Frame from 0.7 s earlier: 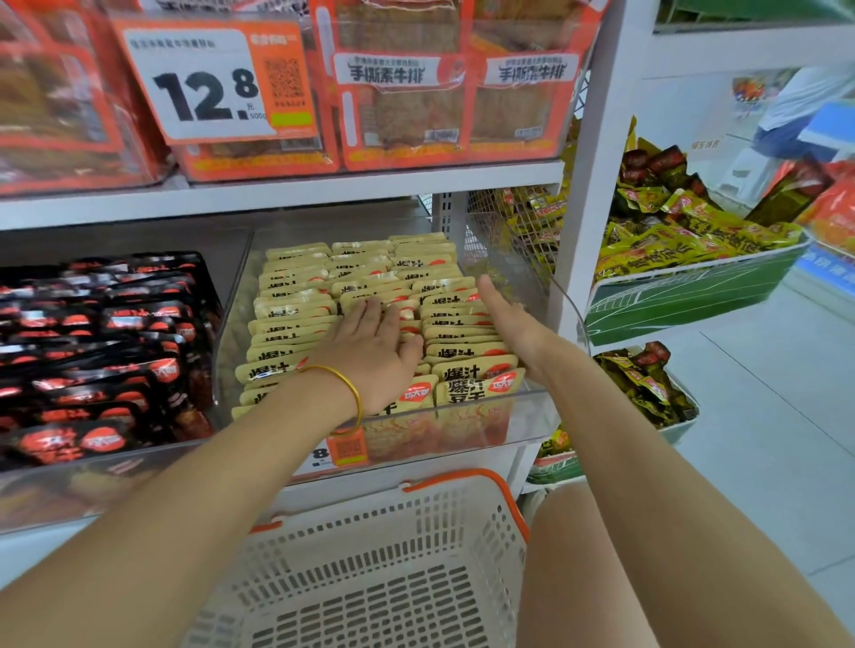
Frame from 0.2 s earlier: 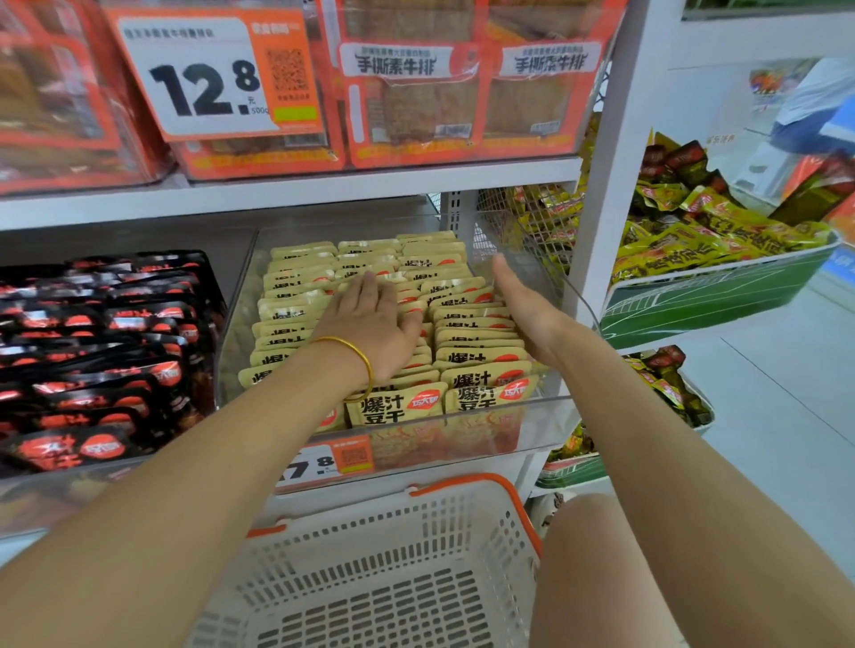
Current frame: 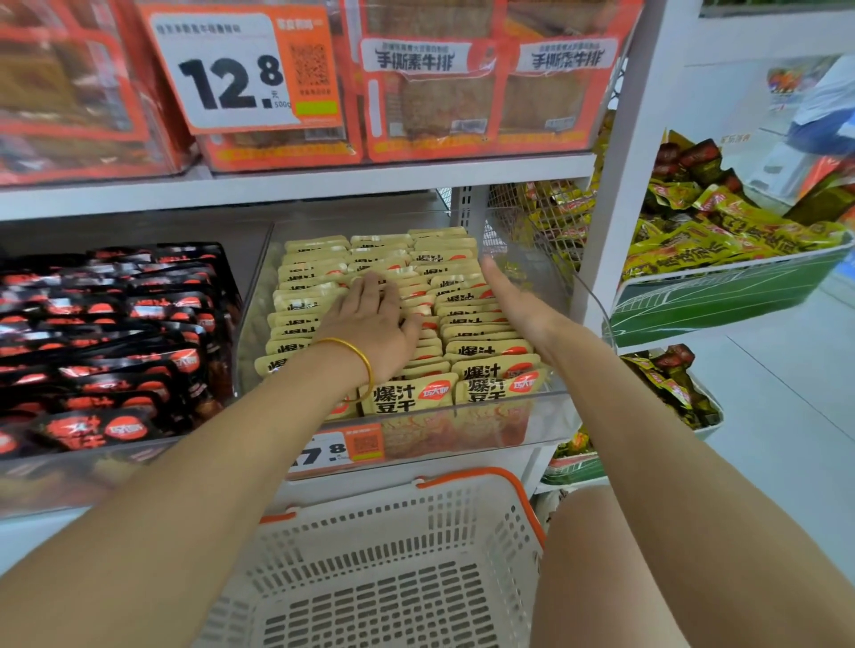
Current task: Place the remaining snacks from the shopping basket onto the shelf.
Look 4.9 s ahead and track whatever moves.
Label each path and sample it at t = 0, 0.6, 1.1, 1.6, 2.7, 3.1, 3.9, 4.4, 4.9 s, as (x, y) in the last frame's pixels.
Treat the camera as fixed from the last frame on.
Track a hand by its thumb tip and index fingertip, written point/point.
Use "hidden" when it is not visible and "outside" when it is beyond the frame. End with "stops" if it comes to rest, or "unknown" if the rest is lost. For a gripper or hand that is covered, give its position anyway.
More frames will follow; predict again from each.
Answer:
clear bin of yellow snack packets: (414, 334) (414, 334) (420, 332) (424, 326) (425, 297) (415, 299) stops
left hand: (414, 309)/(391, 278) (348, 333)/(341, 317) (322, 427)/(329, 426) (324, 426)/(331, 422) (293, 345)/(292, 343) (109, 310)/(110, 292) (95, 340)/(118, 307) (91, 328)/(114, 321) (109, 316)/(123, 315)
right hand: (478, 252)/(480, 284) (511, 301)/(517, 307) (458, 427)/(447, 416) (450, 413)/(443, 406) (335, 327)/(333, 326) (144, 307)/(195, 319) (189, 301)/(198, 324) (216, 330)/(197, 357) (161, 319)/(194, 331)

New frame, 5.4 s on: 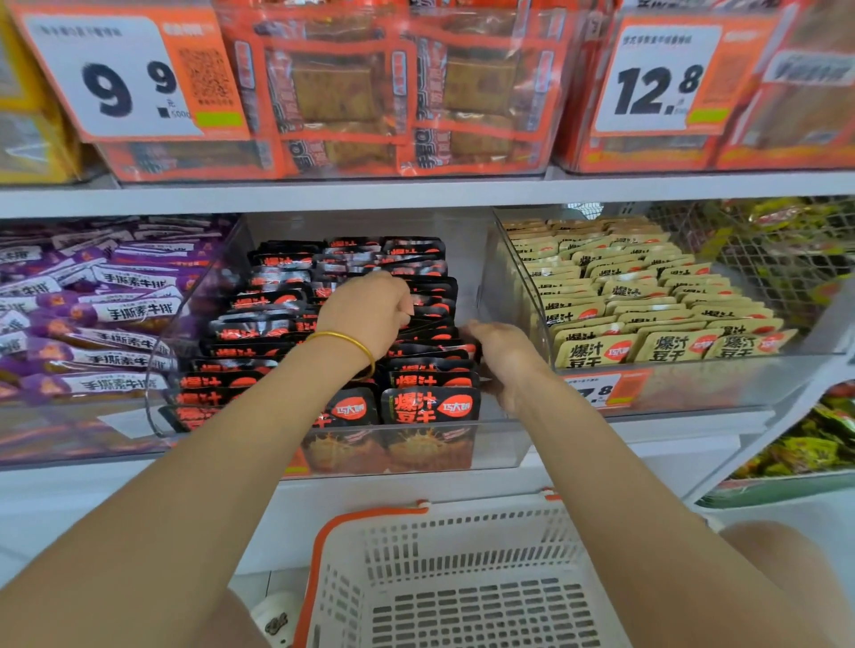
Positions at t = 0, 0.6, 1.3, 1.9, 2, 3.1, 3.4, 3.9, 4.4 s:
clear bin of black snack packets: (354, 354) (354, 354) (354, 354) (354, 354) (354, 354) (354, 354) (350, 358) (356, 349) (367, 325)
left hand: (402, 305)/(405, 302) (404, 304)/(408, 300) (382, 313)/(367, 283) (291, 305)/(273, 283) (293, 305)/(278, 285) (286, 330)/(290, 303) (328, 436)/(326, 432) (342, 420)/(360, 410) (353, 379)/(367, 375)
right hand: (463, 324)/(452, 339) (447, 310)/(442, 356) (433, 258)/(436, 291) (406, 261)/(438, 266) (386, 283)/(427, 282) (359, 330)/(370, 317) (465, 410)/(470, 408) (466, 410)/(466, 410) (462, 367)/(464, 369)

